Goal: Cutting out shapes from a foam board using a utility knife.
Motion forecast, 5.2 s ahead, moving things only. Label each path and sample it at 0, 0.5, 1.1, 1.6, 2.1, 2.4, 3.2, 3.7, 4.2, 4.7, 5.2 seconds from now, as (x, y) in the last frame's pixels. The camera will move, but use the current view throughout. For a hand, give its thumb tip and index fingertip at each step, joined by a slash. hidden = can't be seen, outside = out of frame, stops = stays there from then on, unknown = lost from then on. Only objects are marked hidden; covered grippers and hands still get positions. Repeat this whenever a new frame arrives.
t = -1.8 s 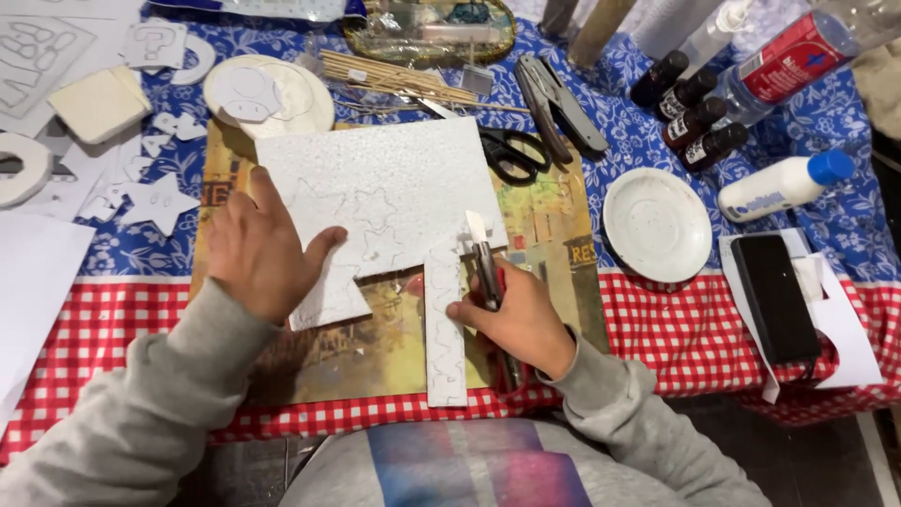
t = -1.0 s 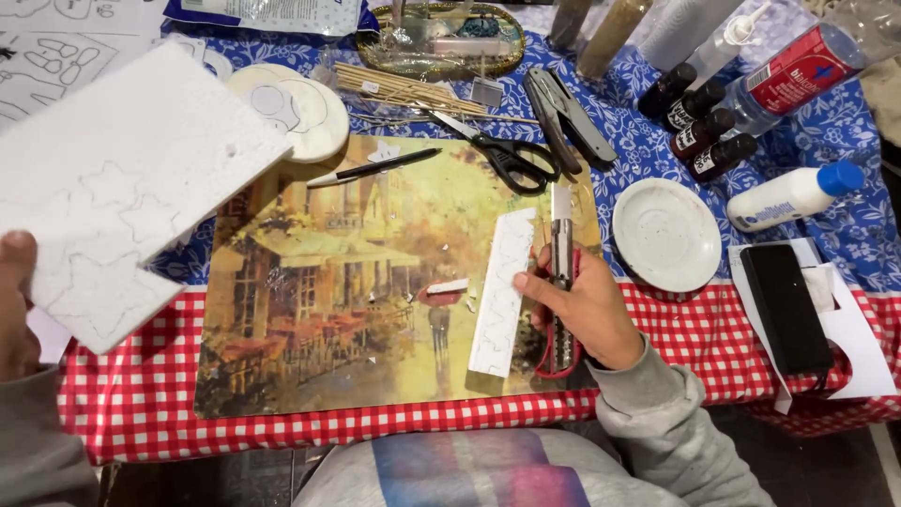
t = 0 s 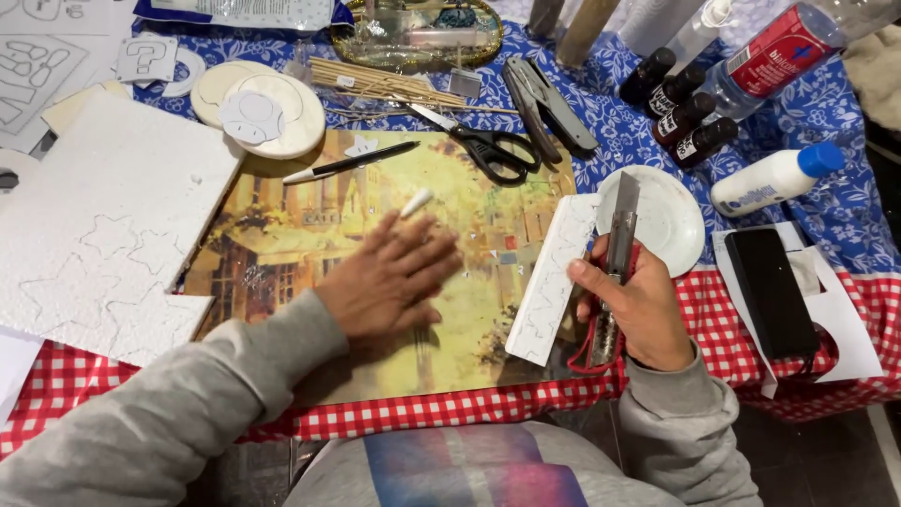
narrow white foam strip: (552, 280) (555, 279) (471, 299) (445, 327) (448, 333) (448, 333) (448, 333) (448, 333) (448, 333) (448, 333) (431, 318)
red utility knife: (611, 276) (615, 275) (528, 274) (507, 270) (484, 305) (482, 304) (478, 298) (477, 298) (478, 298) (489, 307) (519, 287)
small white foam sliver: (415, 203) (409, 199) (404, 193) stops
left hand: (444, 317)/(461, 254) (446, 275)/(435, 201) (407, 252)/(406, 191) (453, 321)/(432, 233) (455, 330)/(434, 240) (455, 331)/(435, 241) (455, 331)/(436, 242) (456, 331)/(434, 241) (456, 331)/(435, 241) (457, 330)/(436, 240) (444, 328)/(427, 242)
right hand: (577, 265)/(591, 258) (581, 266)/(591, 261) (485, 287)/(502, 267) (501, 280)/(488, 243) (498, 324)/(466, 260) (496, 325)/(465, 260) (495, 325)/(462, 260) (493, 328)/(461, 260) (491, 327)/(461, 260) (502, 332)/(472, 264) (527, 307)/(489, 255)

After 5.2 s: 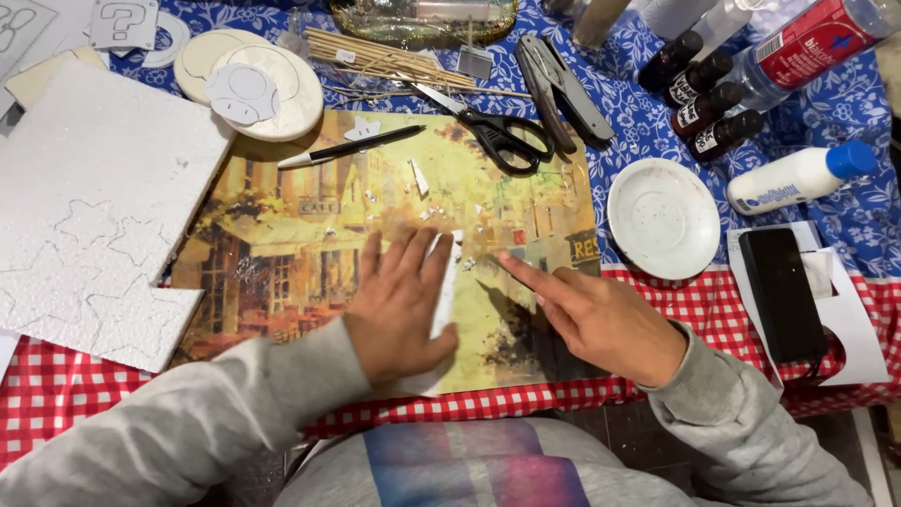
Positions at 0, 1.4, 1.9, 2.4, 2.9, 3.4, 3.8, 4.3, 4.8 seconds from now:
narrow white foam strip: (439, 313) (409, 304) (409, 304) (409, 304) (409, 304) (409, 304) (409, 304) (409, 304) (402, 300)
red utility knife: (535, 286) (496, 293) (504, 295) (493, 293) (500, 321) (486, 323) (483, 322) (472, 322) (533, 290)
left hand: (452, 323)/(437, 233) (429, 304)/(451, 245) (430, 303)/(453, 245) (429, 305)/(451, 245) (429, 304)/(449, 244) (431, 302)/(450, 243) (431, 302)/(450, 242) (431, 302)/(452, 242) (435, 294)/(443, 213)
right hand: (541, 307)/(505, 251) (509, 308)/(461, 264) (517, 310)/(468, 261) (505, 307)/(460, 259) (495, 329)/(468, 260) (482, 329)/(467, 260) (481, 332)/(468, 261) (474, 334)/(467, 266) (496, 280)/(509, 271)

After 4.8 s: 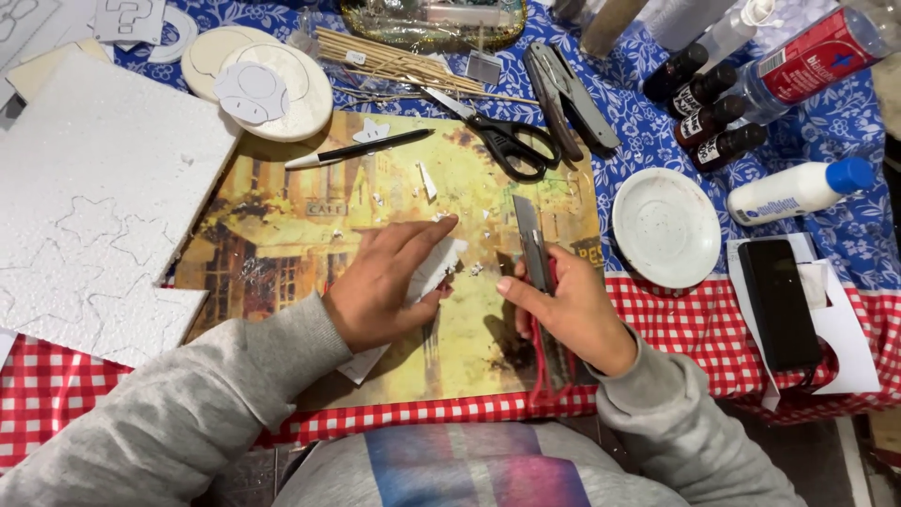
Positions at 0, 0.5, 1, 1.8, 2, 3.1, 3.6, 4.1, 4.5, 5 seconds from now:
red utility knife: (539, 296) (517, 289) (539, 295) (490, 308) (489, 314) (480, 319) (481, 321) (481, 321) (481, 320) (536, 291)
left hand: (440, 298)/(451, 216) (446, 301)/(464, 225) (455, 297)/(445, 220) (444, 320)/(451, 239) (443, 318)/(451, 238) (441, 315)/(452, 237) (441, 314)/(451, 239) (440, 314)/(451, 239) (440, 313)/(450, 238) (413, 268)/(383, 176)
right hand: (502, 284)/(515, 276) (477, 279)/(492, 263) (507, 278)/(506, 259) (504, 327)/(464, 277) (499, 329)/(463, 274) (497, 340)/(459, 278) (499, 336)/(457, 276) (497, 336)/(458, 275) (492, 338)/(459, 273) (514, 272)/(501, 215)

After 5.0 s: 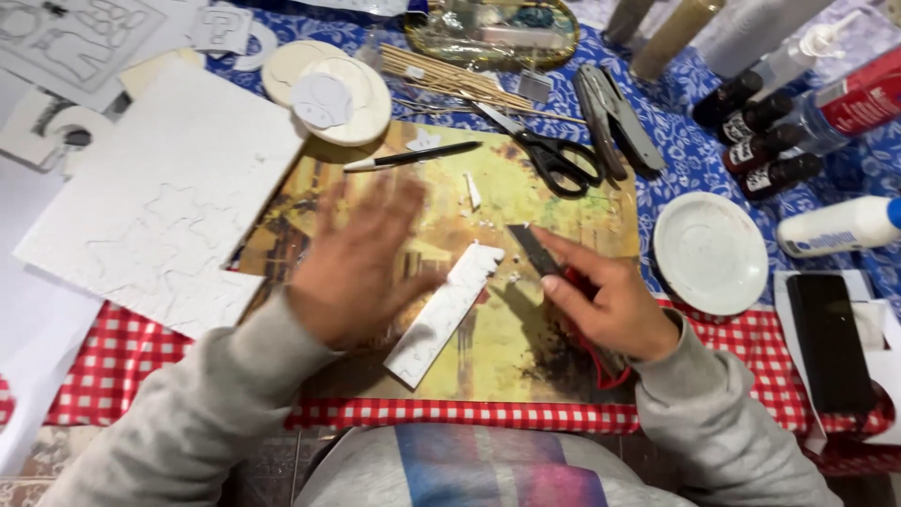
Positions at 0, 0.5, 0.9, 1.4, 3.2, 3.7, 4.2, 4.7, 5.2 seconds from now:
large white foam board with traced stars: (172, 197) (171, 197) (219, 220) (229, 221) outside outside (23, 119) (110, 107) (110, 107)
red utility knife: (567, 303) (576, 284) (579, 288) (574, 286) (573, 292) (574, 294) (573, 296) (576, 298) (547, 301)
left hand: (446, 275)/(421, 186) (132, 261)/outside (143, 269)/(64, 213) (17, 287)/outside (36, 201)/outside unknown
right hand: (545, 283)/(535, 227) (563, 256)/(544, 211) (562, 258)/(545, 214) (558, 259)/(541, 215) (554, 265)/(534, 222) (555, 269)/(535, 225) (555, 270)/(534, 225) (558, 272)/(538, 227) (530, 311)/(510, 254)

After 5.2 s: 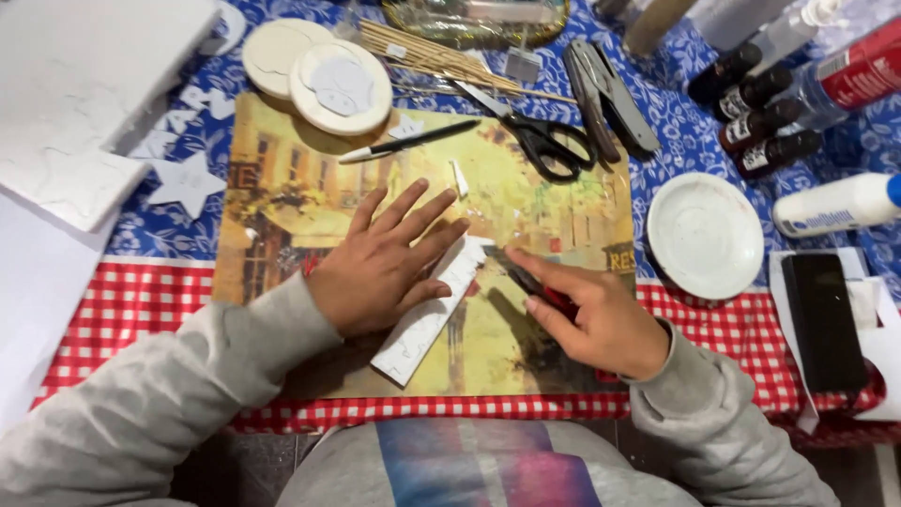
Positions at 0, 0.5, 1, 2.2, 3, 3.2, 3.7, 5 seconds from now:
red utility knife: (549, 296) (522, 318) (523, 316) (513, 320) (513, 317) (516, 320) stops
left hand: (445, 287)/(455, 220) (466, 313)/(480, 241) (456, 302)/(494, 255) (459, 295)/(495, 254) stops
right hand: (531, 306)/(512, 248) (526, 335)/(497, 282) (531, 332)/(493, 282) (530, 332)/(484, 286) (531, 330)/(484, 285) (531, 330)/(485, 285) (525, 335)/(488, 286) (533, 332)/(489, 286)

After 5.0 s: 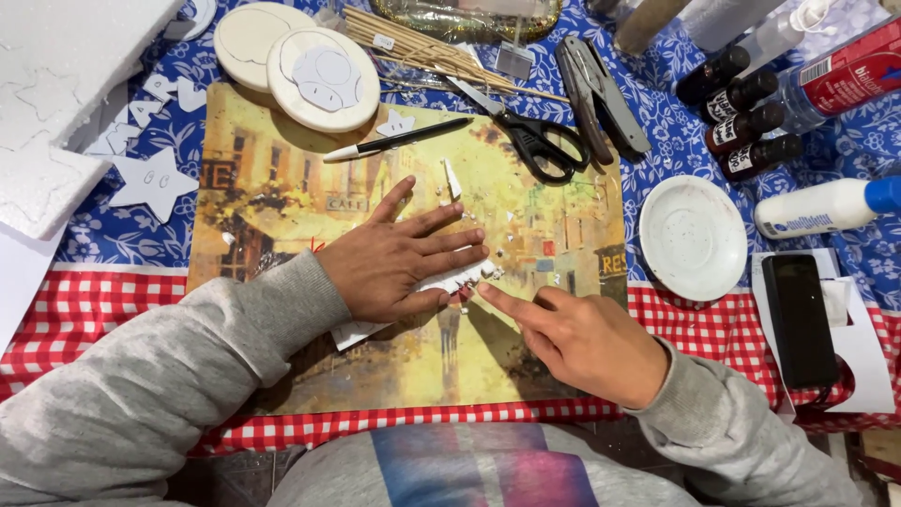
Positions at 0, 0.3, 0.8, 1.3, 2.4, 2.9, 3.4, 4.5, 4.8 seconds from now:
narrow white foam strip: (414, 296) (414, 296) (414, 296) (414, 296) (414, 296) (414, 296) (420, 293) (436, 299) (436, 298)
red utility knife: (512, 320) (503, 314) (504, 315) (518, 310) (484, 329) (507, 337) (538, 314) (517, 317) (510, 317)
left hand: (448, 293)/(484, 250) (448, 294)/(484, 250) (449, 294)/(484, 250) (450, 294)/(483, 250) (453, 292)/(487, 248) (456, 294)/(486, 247) (470, 304)/(489, 225) (474, 296)/(483, 226) (478, 301)/(486, 232)
right hand: (523, 331)/(478, 284) (518, 329)/(473, 284) (519, 326)/(474, 282) (520, 327)/(488, 272) (489, 345)/(482, 277) (512, 353)/(490, 287) (501, 296)/(517, 291) (488, 281)/(486, 273) (489, 281)/(487, 283)

